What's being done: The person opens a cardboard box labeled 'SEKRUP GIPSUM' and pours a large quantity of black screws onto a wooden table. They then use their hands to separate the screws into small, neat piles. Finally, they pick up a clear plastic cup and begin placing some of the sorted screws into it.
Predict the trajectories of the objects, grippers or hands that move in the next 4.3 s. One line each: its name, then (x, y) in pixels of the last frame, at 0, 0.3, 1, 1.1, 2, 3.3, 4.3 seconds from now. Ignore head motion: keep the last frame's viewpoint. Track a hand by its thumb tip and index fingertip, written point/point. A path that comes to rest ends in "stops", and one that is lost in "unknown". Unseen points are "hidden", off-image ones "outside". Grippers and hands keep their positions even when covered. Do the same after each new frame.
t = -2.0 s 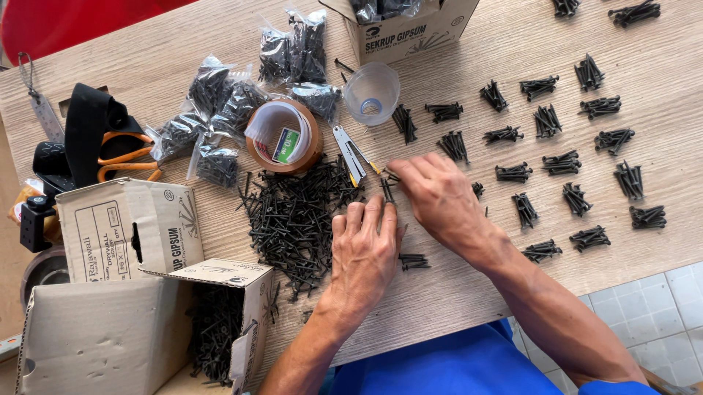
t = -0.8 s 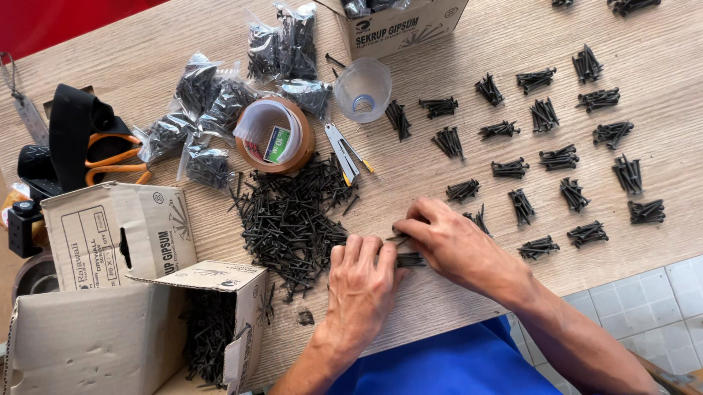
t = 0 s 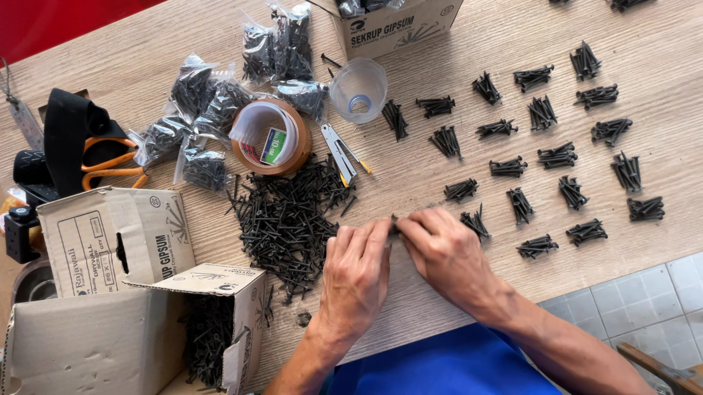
small bunch of black screws: (393, 227) (398, 185) (407, 170) (406, 171) (421, 163) (408, 174) (407, 169)
left hand: (387, 244)/(386, 218) (400, 221)/(405, 215) (407, 218)/(414, 194) (408, 217)/(415, 193) (393, 176)/(407, 153) (392, 180)/(396, 170) (396, 185)/(393, 168)
right hand: (403, 233)/(400, 223) (403, 181)/(404, 182) (414, 176)/(410, 165) (413, 176)/(408, 164) (436, 172)/(431, 159) (431, 170)/(431, 162) (415, 182)/(421, 163)

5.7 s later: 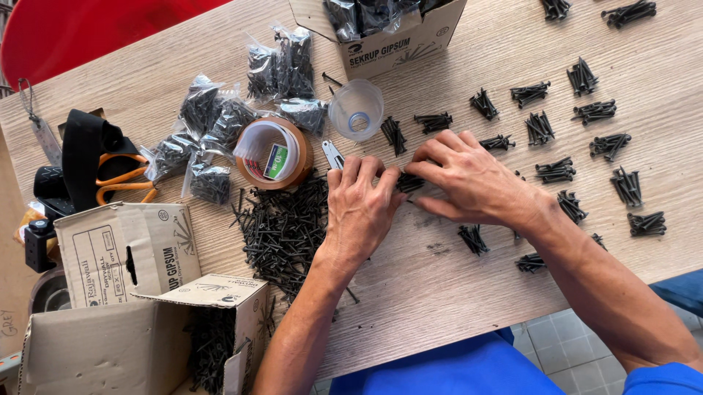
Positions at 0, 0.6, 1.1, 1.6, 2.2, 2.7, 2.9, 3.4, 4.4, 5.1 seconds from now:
small bunch of black screws: hidden hidden hidden (363, 263) (392, 265) (392, 268) (392, 269) (391, 271) hidden (396, 312)
left hand: (402, 197)/(396, 175) (386, 197)/(378, 182) (350, 210)/(345, 197) (346, 281)/(344, 264) (381, 281)/(378, 255) (381, 281)/(374, 244) (380, 281)/(375, 241) (384, 275)/(387, 242) (402, 301)/(411, 293) (392, 318)/(402, 306)
right hand: (416, 200)/(416, 175) (415, 188)/(414, 173) (401, 209)/(396, 201) (386, 260)/(383, 259) (405, 273)/(398, 263) (403, 271)/(403, 268) (403, 275)/(402, 269) (408, 279)/(402, 276) (394, 265)/(386, 263) (398, 261)/(403, 263)

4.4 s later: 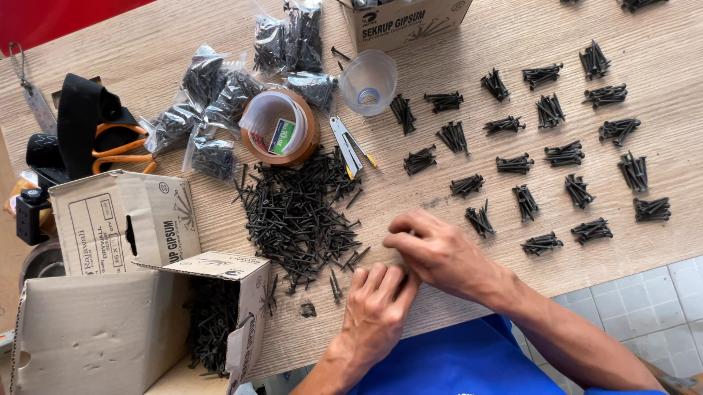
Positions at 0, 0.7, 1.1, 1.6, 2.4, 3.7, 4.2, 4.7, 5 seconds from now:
left hand: (404, 278)/(413, 271) (394, 296)/(405, 284) stops
right hand: (397, 243)/(389, 242) (401, 240)/(406, 242) (407, 237)/(404, 226) (425, 258)/(415, 247) (429, 252)/(402, 236) (440, 260)/(423, 249) (439, 254)/(425, 238) (421, 271)/(431, 233) (431, 266)/(432, 237)

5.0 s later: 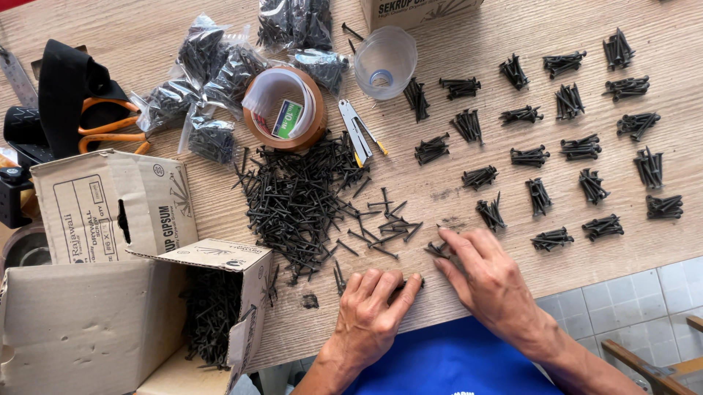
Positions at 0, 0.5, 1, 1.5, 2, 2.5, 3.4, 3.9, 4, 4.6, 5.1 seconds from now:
small bunch of black screws: (408, 284) (407, 284) (407, 284) (409, 283) (411, 275) (414, 277) (435, 186) stops
left hand: (404, 288)/(416, 277) (404, 288)/(417, 277) (402, 288)/(418, 276) (401, 289)/(418, 275) (414, 293)/(406, 274) (397, 268)/(400, 256) (370, 247)/(385, 233) (370, 246)/(383, 232) (370, 246)/(383, 234) (377, 246)/(381, 234) (358, 268)/(356, 257)
right hand: (438, 259)/(441, 230) (442, 258)/(439, 237) (429, 262)/(425, 249) (429, 256)/(416, 249) (417, 282)/(414, 261) (421, 283)/(418, 264) (432, 190)/(445, 187) (422, 189)/(444, 180) (426, 187)/(444, 179) (427, 195)/(444, 183) (380, 209)/(371, 205)

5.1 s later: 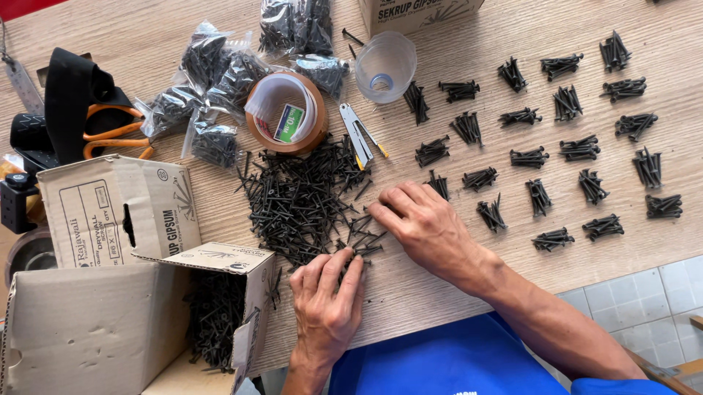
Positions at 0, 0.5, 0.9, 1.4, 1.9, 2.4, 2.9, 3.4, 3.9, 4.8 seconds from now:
left hand: (362, 270)/(360, 259) (358, 271)/(359, 260) (356, 271)/(358, 261) (402, 289)/(412, 273) (394, 289)/(407, 281) (380, 294)/(395, 285) (388, 295)/(398, 288) stops
right hand: (384, 211)/(375, 207) (379, 211)/(371, 206) (400, 214)/(398, 217) (428, 283)/(421, 275) (416, 287)/(414, 284) (391, 247)/(397, 251) (404, 254)/(401, 246) (375, 247)/(371, 227) (394, 247)/(395, 238) (405, 232)/(368, 227)

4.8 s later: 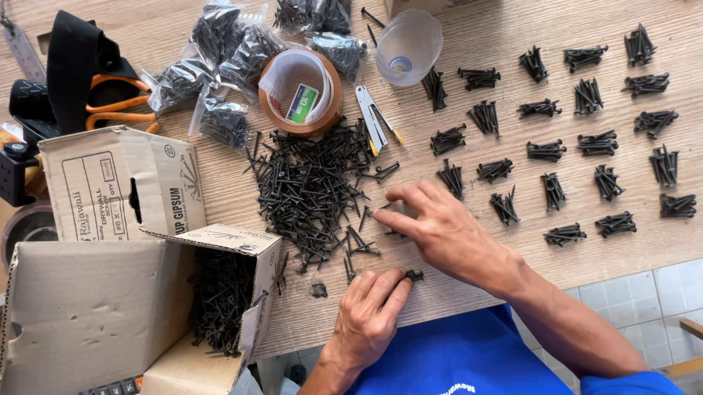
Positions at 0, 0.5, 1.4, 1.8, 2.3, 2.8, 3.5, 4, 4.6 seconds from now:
small bunch of black screws: (412, 275) (413, 274) (395, 271) (412, 265) (453, 236) (460, 226) (461, 224) stops
left hand: (397, 284)/(408, 280) (395, 284)/(409, 274) (393, 287)/(382, 249) (404, 285)/(397, 248) (443, 271)/(445, 235) (447, 265)/(446, 226) (448, 263)/(446, 224) (364, 275)/(351, 259) (350, 276)/(343, 263)
right hand: (416, 220)/(379, 213) (411, 233)/(399, 224) (404, 278)/(399, 261) (425, 270)/(418, 257) (469, 242)/(454, 228) (475, 231)/(458, 214) (468, 229)/(462, 211) (425, 256)/(423, 239) (404, 266)/(385, 256)

